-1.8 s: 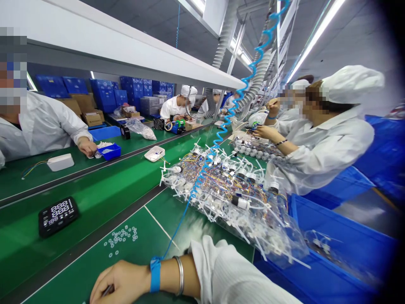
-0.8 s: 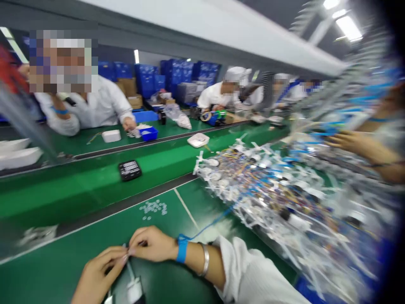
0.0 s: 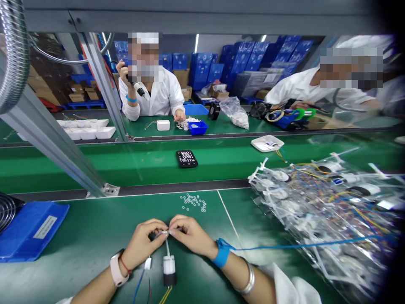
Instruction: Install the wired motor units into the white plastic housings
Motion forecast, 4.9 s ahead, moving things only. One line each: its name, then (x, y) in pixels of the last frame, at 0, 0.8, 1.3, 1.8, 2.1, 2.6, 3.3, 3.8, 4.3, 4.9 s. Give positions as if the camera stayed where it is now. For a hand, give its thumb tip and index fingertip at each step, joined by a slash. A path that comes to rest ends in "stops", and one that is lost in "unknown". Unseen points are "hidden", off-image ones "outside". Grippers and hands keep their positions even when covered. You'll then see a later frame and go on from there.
black digital display panel: (187, 159) (197, 158) (204, 157) (211, 157) (214, 157) (220, 157) (232, 155) stops
right hand: (168, 230)/(168, 237) (197, 168)/(196, 171) (213, 159)/(213, 158) (220, 169)/(216, 162) (222, 169)/(220, 162) (223, 169)/(223, 161) (204, 169)/(201, 165) (195, 174)/(193, 172) stops

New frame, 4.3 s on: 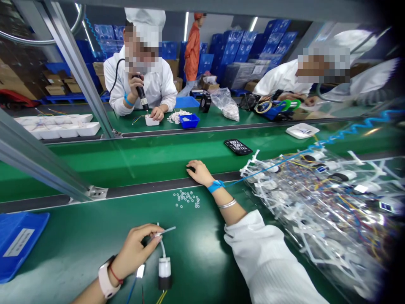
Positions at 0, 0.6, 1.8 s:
right hand: (187, 170)/(185, 167) (187, 170)/(185, 167) (199, 162)/(198, 160)

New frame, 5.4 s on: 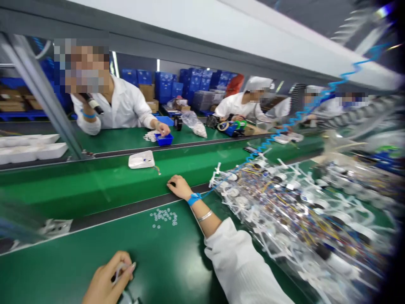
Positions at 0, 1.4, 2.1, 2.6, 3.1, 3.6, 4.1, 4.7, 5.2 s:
wired motor unit with clear tubes: (127, 298) outside outside outside outside outside stops
left hand: (133, 265)/(128, 274) (132, 267)/(129, 278) (133, 267)/(131, 277) (128, 265)/(130, 282) (126, 262)/(133, 251) (129, 263)/(130, 262) (132, 267)/(129, 276) (129, 264)/(137, 262) (128, 263)/(138, 254)

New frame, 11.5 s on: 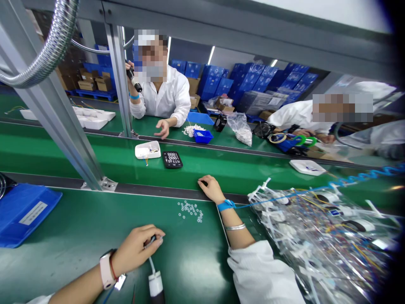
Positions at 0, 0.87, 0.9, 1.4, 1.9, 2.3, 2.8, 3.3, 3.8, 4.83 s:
white plastic housing with wires: (148, 150) (157, 152) (157, 152) (192, 153) (203, 159) stops
right hand: (199, 182)/(197, 182) (158, 150)/(158, 156) (160, 150)/(160, 156) (201, 150)/(203, 156) (215, 155)/(213, 162) (163, 253)/(161, 247) (165, 253)/(161, 246) (167, 247)/(165, 232) (169, 241)/(168, 237) (168, 241)/(166, 242)

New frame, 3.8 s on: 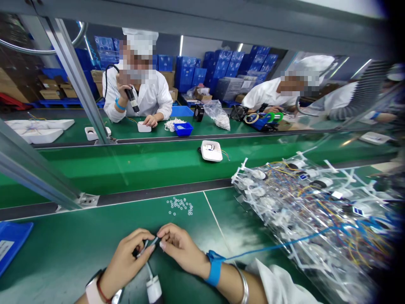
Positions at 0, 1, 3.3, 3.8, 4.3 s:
wired motor unit with clear tubes: (154, 289) (152, 290) (146, 252) (150, 277) (150, 281)

